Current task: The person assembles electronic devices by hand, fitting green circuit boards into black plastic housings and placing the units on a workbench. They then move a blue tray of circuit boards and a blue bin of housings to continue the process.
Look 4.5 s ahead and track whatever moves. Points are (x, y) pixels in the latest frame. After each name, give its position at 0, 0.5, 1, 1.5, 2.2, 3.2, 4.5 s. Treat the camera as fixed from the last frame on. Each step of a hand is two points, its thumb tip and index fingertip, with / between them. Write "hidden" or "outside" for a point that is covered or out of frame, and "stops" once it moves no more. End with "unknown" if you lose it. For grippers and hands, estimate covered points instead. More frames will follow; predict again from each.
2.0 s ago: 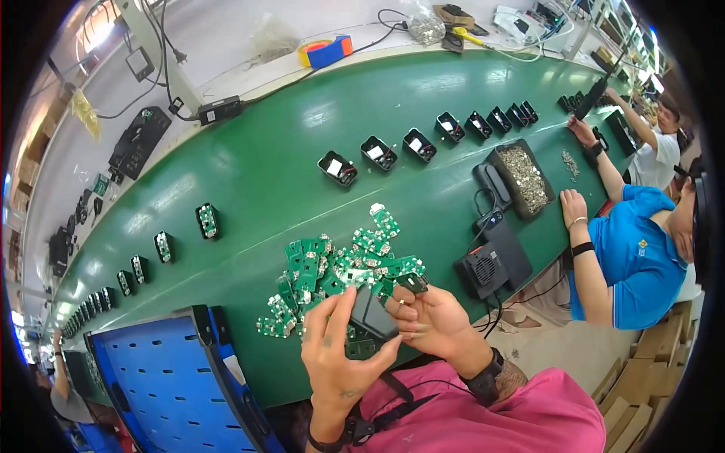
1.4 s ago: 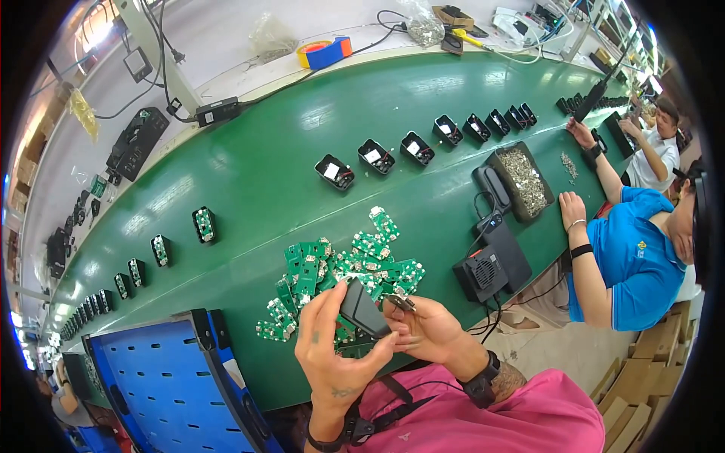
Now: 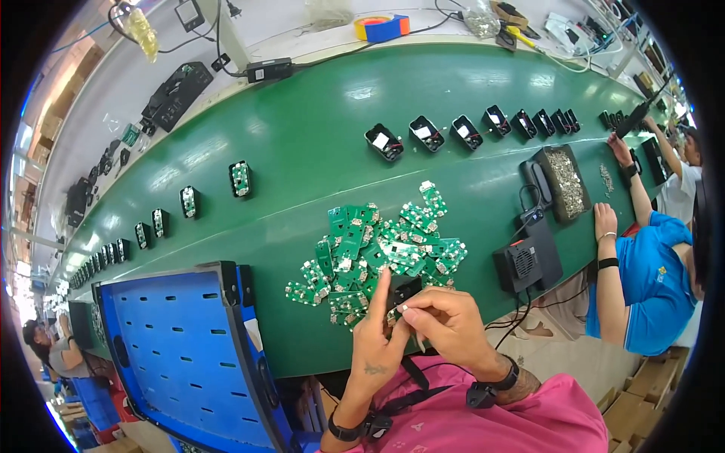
black plastic housing: (402, 293) (388, 295) (398, 304) (385, 301) (355, 313) (366, 287) (349, 319)
green circuit board: (397, 314) (391, 314) (397, 320) (382, 324) (362, 328) hidden (356, 336)
left hand: (405, 317)/(376, 271) (388, 321)/(366, 277) (388, 332)/(380, 284) (379, 330)/(371, 286) (363, 338)/(337, 302) (376, 311)/(343, 275) (356, 344)/(328, 309)
right hand: (408, 315)/(404, 308) (406, 321)/(406, 319) (407, 328)/(407, 326) (394, 330)/(400, 330) (378, 331)/(378, 326) (381, 289)/(387, 282) (377, 339)/(373, 337)

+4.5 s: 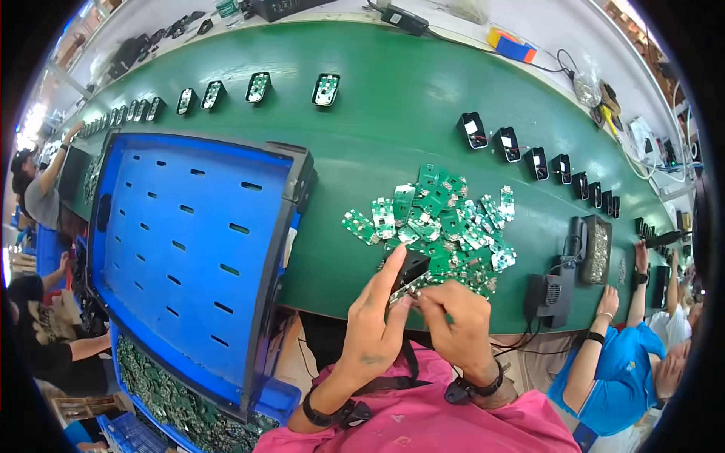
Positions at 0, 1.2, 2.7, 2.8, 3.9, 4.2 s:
black plastic housing: (411, 268) (405, 275) (408, 312) (403, 303) (393, 268) (404, 267)
green circuit board: (406, 290) hidden (414, 322) (411, 317) (395, 276) (403, 273)
left hand: (404, 298)/(395, 250) (409, 296)/(415, 254) (416, 329)/(407, 275) (416, 324)/(408, 271) (389, 280)/(386, 236) (392, 287)/(391, 243)
right hand: (424, 301)/(424, 297) (428, 291)/(426, 291) (432, 304)/(431, 304) (431, 303)/(430, 303) (412, 284)/(422, 298) (412, 283)/(415, 296)

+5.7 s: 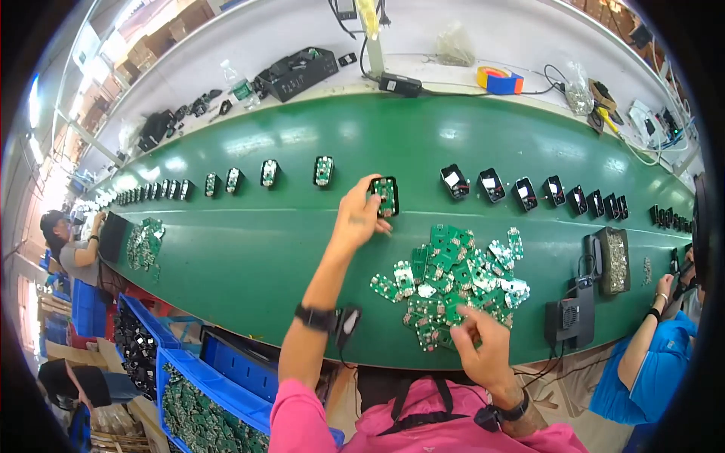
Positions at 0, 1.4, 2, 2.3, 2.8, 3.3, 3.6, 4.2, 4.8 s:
black plastic housing: (384, 197) (351, 153) stops
green circuit board: (385, 197) (351, 153) stops
black plastic housing: (455, 181) (457, 331) (356, 314) (332, 306) (339, 286) (373, 298) (370, 297) (393, 276) (397, 280)
left hand: (378, 199)/(382, 180) (466, 351)/(455, 301) (363, 328)/(346, 288) (337, 319)/(327, 284) (347, 290)/(347, 278) (371, 291)/(388, 285) (373, 290)/(381, 286) (399, 305)/(383, 255) (400, 298)/(389, 266)
right hand: (459, 328)/(465, 309) (475, 326)/(476, 325) (395, 319)/(390, 290) (385, 351)/(374, 325) (410, 283)/(414, 270) (429, 270)/(431, 263) (424, 272)/(428, 262) (423, 290)/(415, 281) (422, 288)/(417, 278)

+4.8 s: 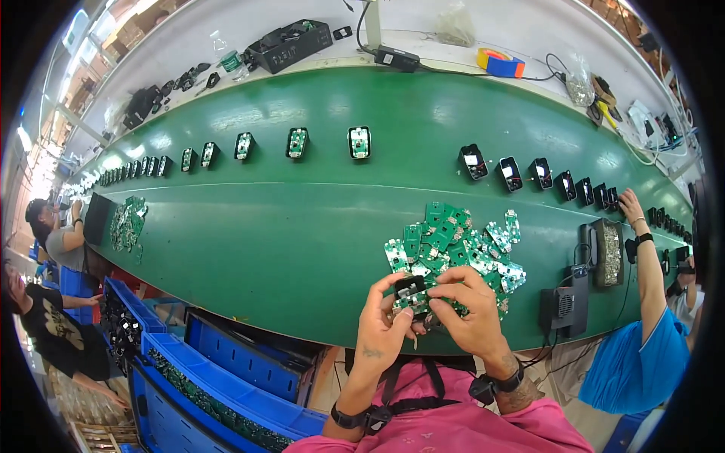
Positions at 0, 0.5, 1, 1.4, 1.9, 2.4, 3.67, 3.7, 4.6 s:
black plastic housing: (410, 292) (437, 290) (406, 291) (414, 291) (402, 292) (407, 288) (434, 289) (434, 288) (434, 281)
green circuit board: (411, 298) (437, 298) (410, 305) (419, 301) (413, 296) (430, 283) (431, 305) (432, 303) (432, 288)
left hand: (413, 310)/(401, 275) (438, 305)/(430, 271) (408, 313)/(397, 281) (410, 317)/(410, 286) (413, 301)/(397, 267) (426, 301)/(407, 257) (440, 298)/(436, 263) (438, 297)/(432, 262) (430, 294)/(427, 263)
right hand: (439, 302)/(434, 293) (451, 297)/(448, 298) (428, 315)/(427, 310) (432, 316)/(432, 313) (436, 285)/(440, 284) (456, 269)/(455, 262) (449, 298)/(466, 307) (450, 297)/(465, 306) (453, 275)/(456, 265)

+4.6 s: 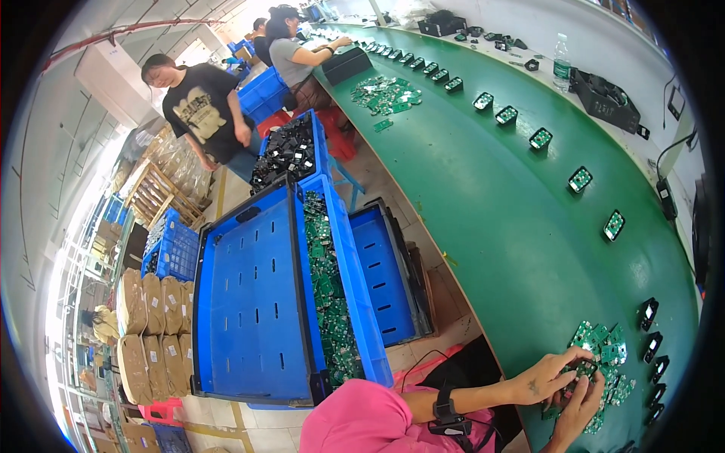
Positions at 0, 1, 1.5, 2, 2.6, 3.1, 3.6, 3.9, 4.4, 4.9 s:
black plastic housing: (581, 369) (591, 351) (617, 241) (624, 243) stops
green circuit board: (582, 371) (592, 351) (618, 240) (625, 242) stops
black plastic housing: (647, 314) (647, 314) (647, 314) (652, 306) (602, 390) (607, 397) (600, 396) (598, 401) (594, 396) (595, 393)
green circuit board: (628, 385) (628, 385) (628, 385) (628, 385) (623, 393) (608, 415) (602, 416) (593, 406) stops
left hand: (571, 375)/(589, 353) (581, 353)/(599, 337) (615, 239)/(619, 226) (632, 314)/(646, 275) (581, 397)/(594, 369) (586, 422)/(609, 380) (583, 414)/(602, 376) (572, 423)/(599, 379) (568, 409)/(591, 383) (570, 409)/(592, 381)
right hand: (585, 378)/(587, 374) (588, 362)/(603, 345) (577, 442)/(582, 438) (602, 421)/(605, 420) (615, 394)/(619, 402) (607, 416)/(605, 408) (599, 421)/(598, 412) (587, 414)/(594, 406) (579, 417)/(591, 409) (581, 415)/(581, 415)

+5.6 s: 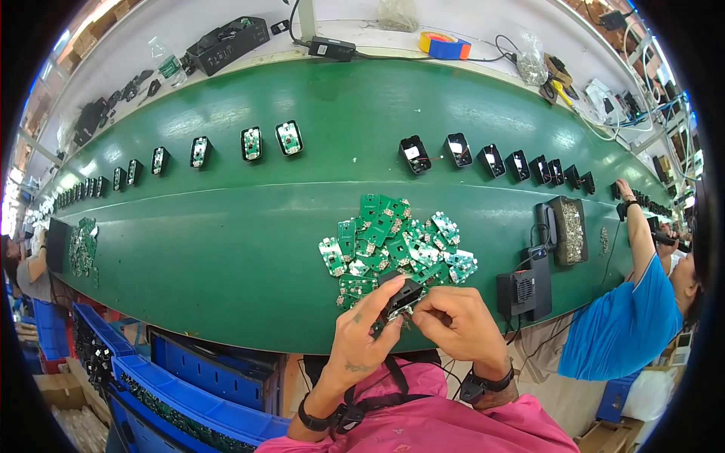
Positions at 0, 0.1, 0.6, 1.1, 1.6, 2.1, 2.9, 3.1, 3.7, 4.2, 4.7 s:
black plastic housing: (400, 294) (402, 293) (401, 276) (373, 301) (369, 296) (365, 289) (362, 286) (379, 280) (354, 297) (342, 201) (340, 136)
green circuit board: (406, 308) (409, 306) (408, 286) (408, 273) (397, 287) (388, 280) (379, 274) (381, 280) (353, 299) (340, 201) (340, 135)
left hand: (399, 320)/(398, 279) (401, 320)/(404, 279) (396, 309)/(402, 266) (384, 325)/(372, 276) (383, 310)/(369, 280) (371, 299)/(348, 266) (370, 306)/(357, 267) (374, 302)/(367, 266) (355, 310)/(346, 279) (330, 207)/(332, 181) (358, 148)/(339, 108)
right hand: (419, 318)/(423, 316) (423, 318)/(425, 316) (415, 300)/(417, 300) (418, 259)/(412, 257) (391, 283)/(398, 277) (388, 283)/(402, 273) (385, 278)/(399, 274) (393, 274)/(385, 256) (363, 298)/(352, 270) (428, 268)/(430, 247) (486, 294)/(484, 293)

